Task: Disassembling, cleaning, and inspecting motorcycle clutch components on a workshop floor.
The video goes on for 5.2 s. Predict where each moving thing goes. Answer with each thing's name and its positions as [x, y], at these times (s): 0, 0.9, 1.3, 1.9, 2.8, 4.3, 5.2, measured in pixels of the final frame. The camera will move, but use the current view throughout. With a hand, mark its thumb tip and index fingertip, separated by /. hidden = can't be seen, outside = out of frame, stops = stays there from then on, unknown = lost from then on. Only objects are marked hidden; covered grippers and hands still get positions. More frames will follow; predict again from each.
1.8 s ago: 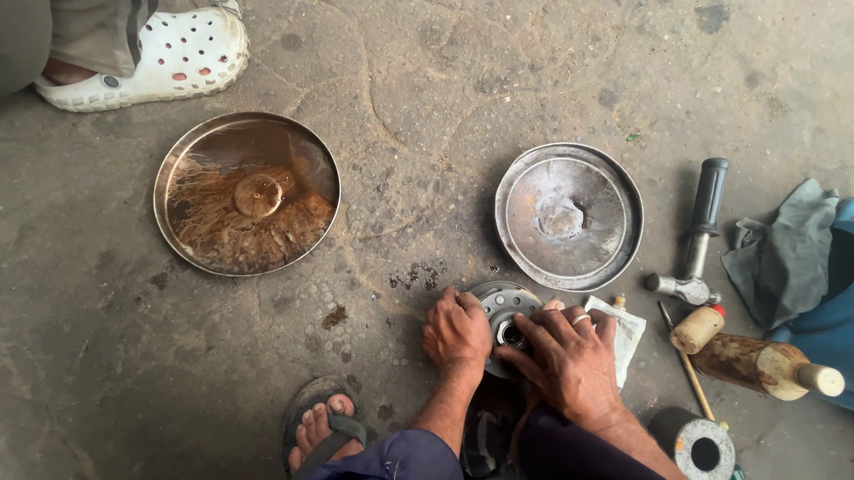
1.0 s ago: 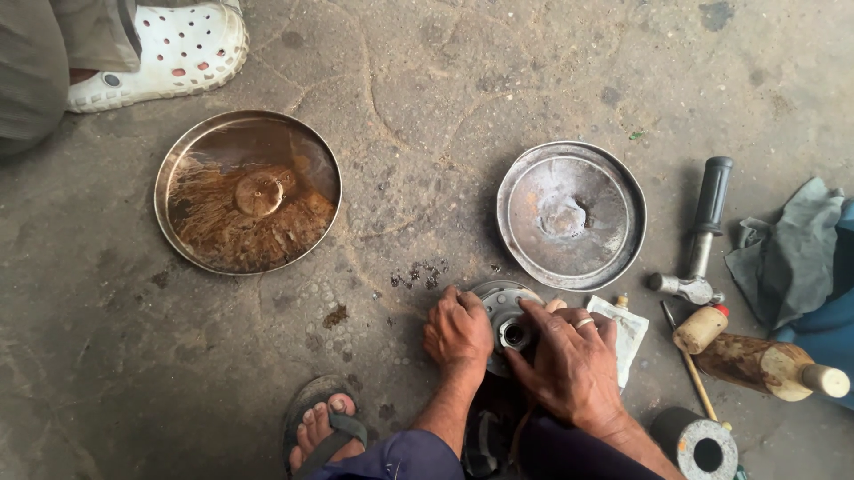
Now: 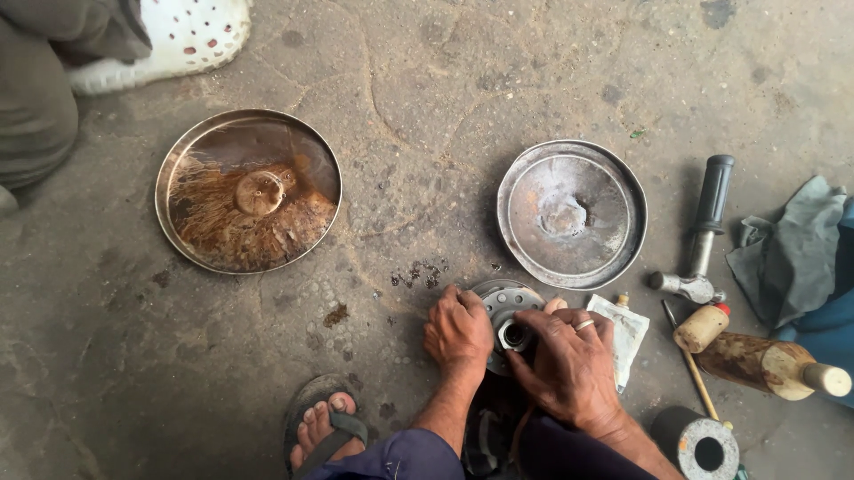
left hand: [465, 291]/[458, 291] [466, 289]/[456, 286] [464, 289]/[458, 289] [464, 287]/[454, 283] [463, 291]/[458, 293] [479, 276]/[467, 277] [482, 277]/[472, 281]

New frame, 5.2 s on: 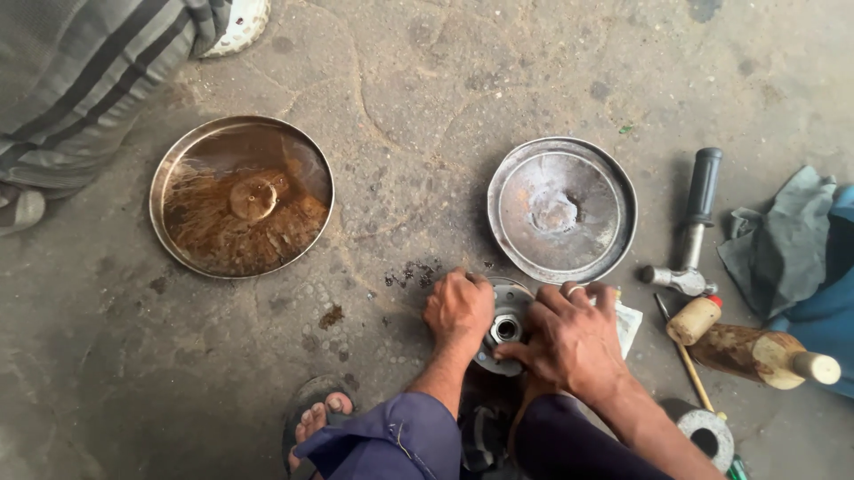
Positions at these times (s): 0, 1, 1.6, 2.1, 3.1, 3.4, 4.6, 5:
right hand: [500, 356]/[521, 318] [500, 355]/[506, 313] [517, 346]/[511, 304] [516, 347]/[507, 313] [553, 327]/[558, 290] [536, 343]/[534, 299] [528, 345]/[498, 313] [517, 344]/[501, 313]

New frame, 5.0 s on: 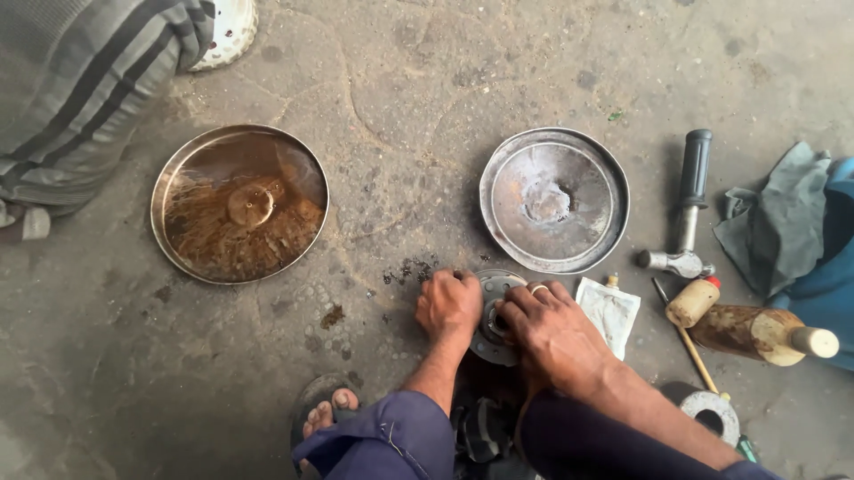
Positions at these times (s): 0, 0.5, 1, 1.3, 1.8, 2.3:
rust-stained round steel pan: [239, 204] [239, 204] [239, 204] [239, 204] [306, 199] [436, 143]
dented grey metal pan: [554, 201] [554, 201] [554, 201] [554, 201] [554, 201] [614, 193]
left hand: [464, 272]/[455, 277] [462, 271]/[452, 276] [447, 266]/[447, 276] [299, 248]/[328, 255] [341, 267]/[352, 270] [412, 216]/[422, 231]
right hand: [514, 338]/[496, 307] [490, 336]/[517, 303] [490, 337]/[514, 310] [526, 323]/[545, 310] [563, 260]/[578, 257] [669, 225]/[674, 216]

